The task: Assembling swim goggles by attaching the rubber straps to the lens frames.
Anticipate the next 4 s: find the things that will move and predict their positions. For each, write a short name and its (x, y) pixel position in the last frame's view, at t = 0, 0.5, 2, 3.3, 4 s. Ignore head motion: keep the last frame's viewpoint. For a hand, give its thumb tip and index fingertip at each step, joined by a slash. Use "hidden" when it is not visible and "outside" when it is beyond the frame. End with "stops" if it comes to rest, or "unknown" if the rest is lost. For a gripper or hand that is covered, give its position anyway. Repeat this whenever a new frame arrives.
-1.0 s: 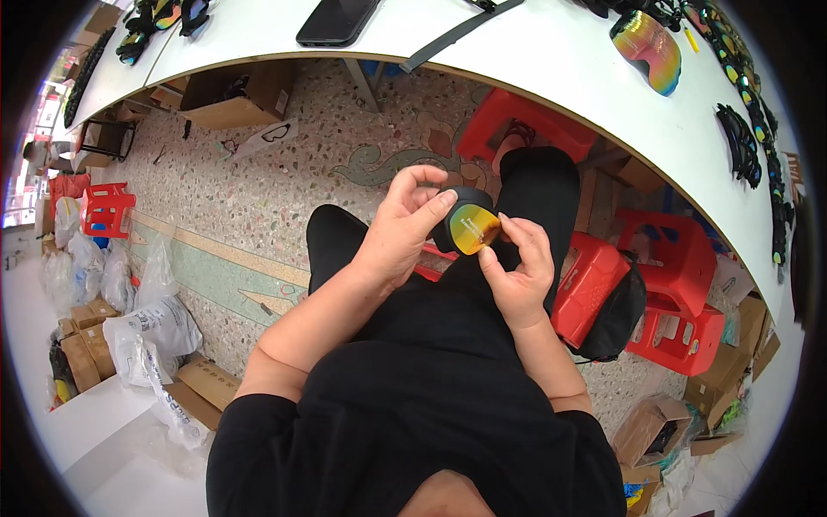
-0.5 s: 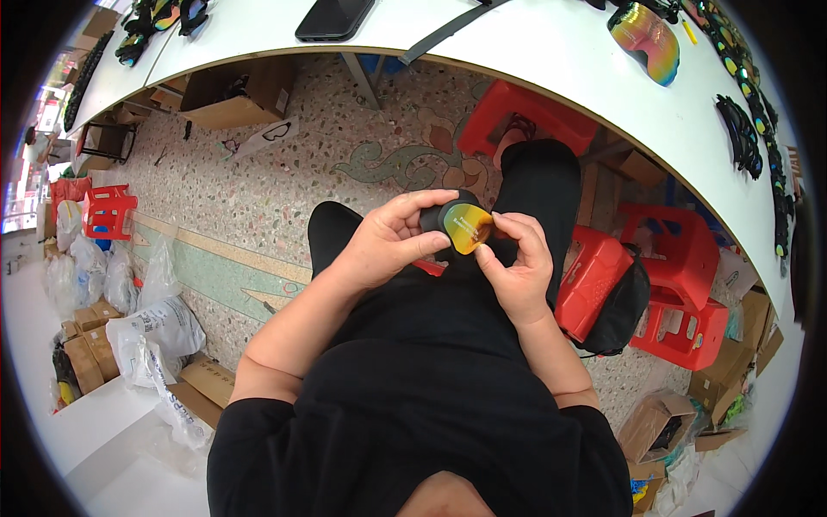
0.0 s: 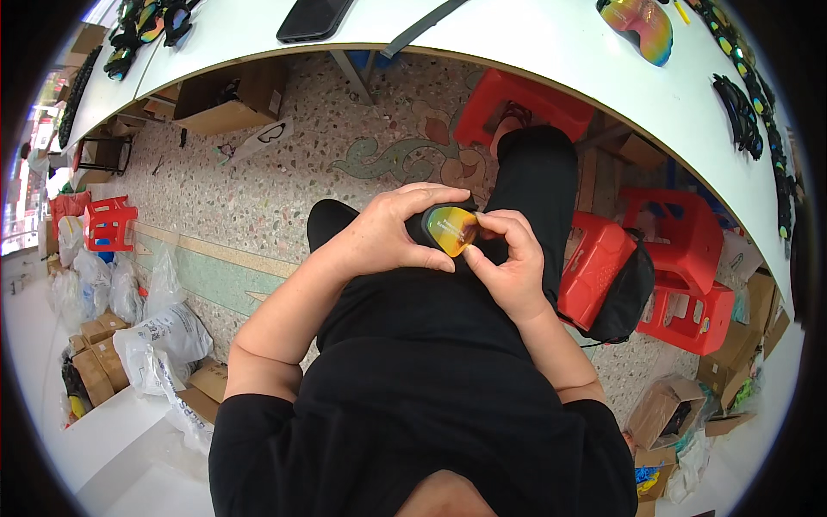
iridescent goggle lens: (451, 230) (450, 238) (446, 232) (473, 240) (461, 227)
black goggle frame: (437, 224) (435, 232) (442, 233) (473, 238) (460, 232)
left hand: (450, 269)/(464, 197) (448, 277)/(464, 213) (433, 266)/(447, 200) (452, 248)/(453, 208) (436, 231)/(429, 200)
right hand: (471, 248)/(480, 219) (469, 253)/(479, 224) (459, 291)/(481, 230) (542, 242)/(497, 230) (546, 255)/(508, 227)

